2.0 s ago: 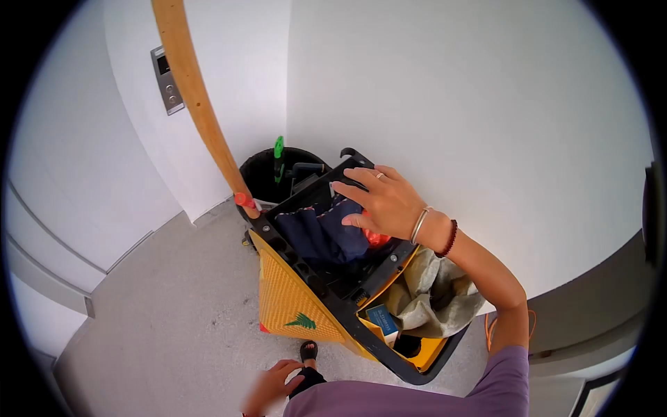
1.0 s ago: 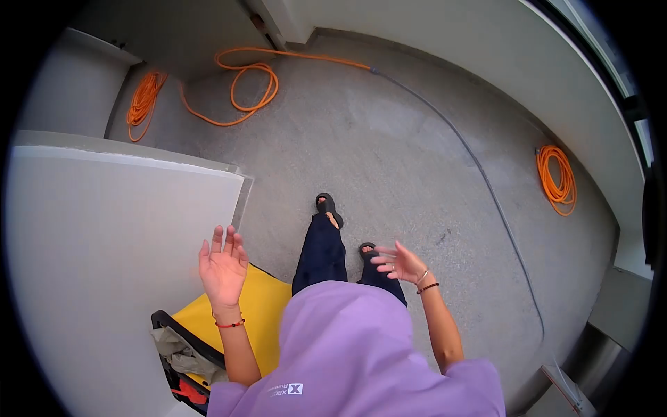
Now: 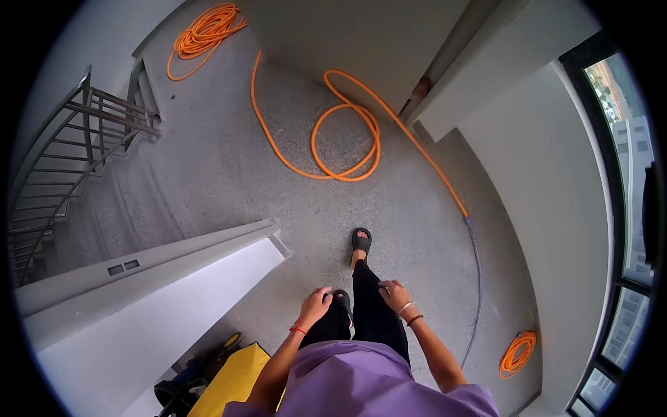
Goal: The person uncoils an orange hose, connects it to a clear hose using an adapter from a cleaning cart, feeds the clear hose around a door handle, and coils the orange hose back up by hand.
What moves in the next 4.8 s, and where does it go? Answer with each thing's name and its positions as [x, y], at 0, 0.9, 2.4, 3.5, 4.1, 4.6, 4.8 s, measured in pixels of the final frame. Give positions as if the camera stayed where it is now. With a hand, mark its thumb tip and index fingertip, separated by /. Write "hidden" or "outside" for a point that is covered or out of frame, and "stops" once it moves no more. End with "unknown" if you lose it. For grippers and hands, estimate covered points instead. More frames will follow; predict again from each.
long orange hose: [206, 33] [328, 151] outside outside outside [170, 11] [168, 13]
left hand: [331, 295]/[329, 287] [292, 172]/[292, 173] [116, 38]/[114, 41] outside [136, 19]/[138, 17] [78, 94]/[77, 94] [69, 89]/[70, 91]
right hand: [381, 289]/[381, 284] [323, 151]/[328, 150] [279, 13]/[280, 10] outside outside outside outside

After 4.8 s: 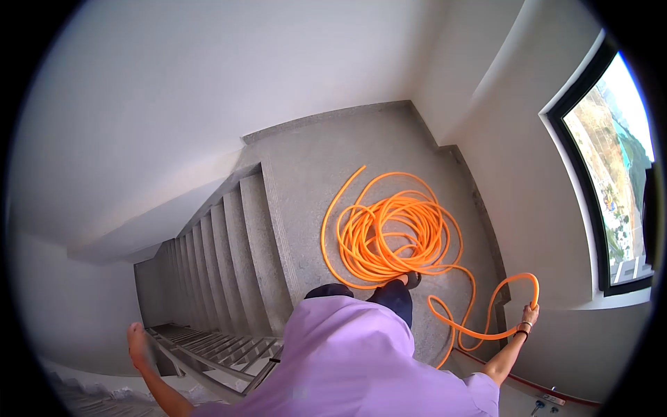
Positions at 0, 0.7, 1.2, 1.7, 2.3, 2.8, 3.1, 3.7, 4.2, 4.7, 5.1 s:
long orange hose: [394, 238] [380, 181] [388, 166] [419, 146] [402, 123] [386, 148] [388, 153] [414, 130] [422, 93] [432, 125] [455, 153]
left hand: [140, 324]/[143, 327] [386, 151]/[389, 141] [295, 190]/[290, 186] [325, 189]/[322, 186] [277, 211]/[274, 212] [304, 178]/[304, 178] [311, 191]/[311, 192] [329, 176]/[328, 177] [396, 179]/[399, 179] [454, 211]/[460, 211] [440, 195]/[441, 196]
right hand: [528, 306]/[531, 302] [489, 329]/[493, 328] [521, 233]/[524, 236] [549, 152]/[547, 152] [507, 105]/[501, 107] [503, 213]/[502, 217] [493, 257]/[492, 262] [558, 239]/[554, 238] unknown

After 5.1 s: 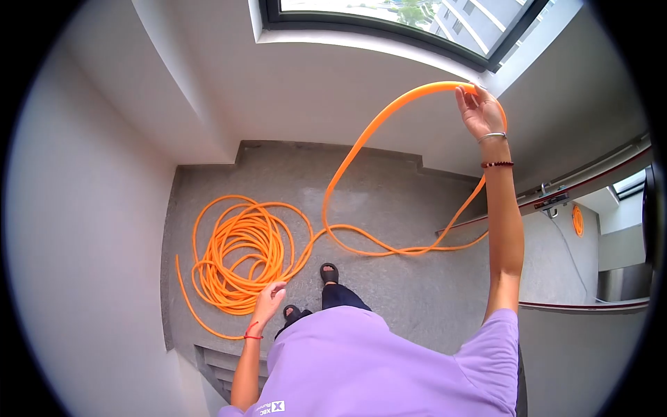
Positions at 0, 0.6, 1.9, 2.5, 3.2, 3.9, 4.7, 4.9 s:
long orange hose: [242, 255] [251, 243] [228, 246] [211, 262] [237, 279] [234, 298] [145, 355] [130, 364]
left hand: [285, 292]/[285, 284] [295, 294]/[295, 291] [159, 207]/[170, 200] [239, 379]/[245, 379] [260, 326]/[268, 327] [242, 320]/[248, 314] [193, 402]/[195, 401] [189, 406]/[190, 405]
right hand: [479, 84]/[472, 84] [437, 226]/[432, 225] [327, 270]/[323, 267] [304, 286]/[304, 286] [245, 282]/[250, 272] [234, 303]/[245, 305] [131, 372]/[139, 387] [111, 373]/[117, 390]

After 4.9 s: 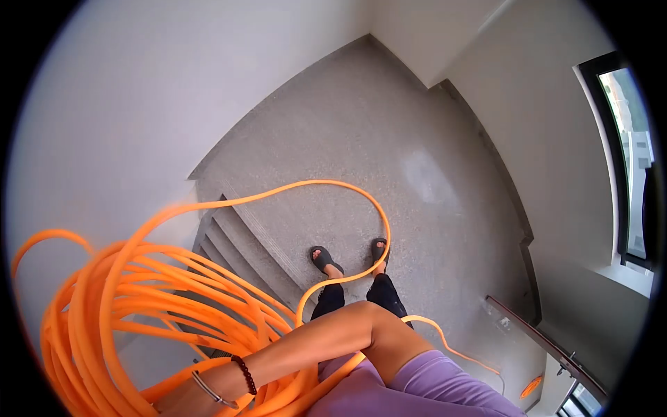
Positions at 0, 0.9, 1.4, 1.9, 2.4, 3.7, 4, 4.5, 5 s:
long orange hose: [156, 318] [405, 175] [405, 173] [388, 192] [382, 176] [368, 173] [382, 167] [389, 164] [417, 151]
left hand: [217, 376]/[210, 360] [394, 206]/[393, 203] [340, 271]/[338, 270] [343, 254]/[337, 250] [335, 222]/[337, 221] [280, 227]/[272, 227] [276, 172]/[268, 165] [328, 165]/[325, 166] [267, 317]/[267, 313]
right hand: outside [444, 226]/[446, 226] [399, 263]/[399, 266] [394, 236]/[399, 238] [401, 225]/[399, 230] [331, 242]/[332, 237] [341, 198]/[343, 193] [340, 196]/[344, 190] [468, 219]/[444, 207]

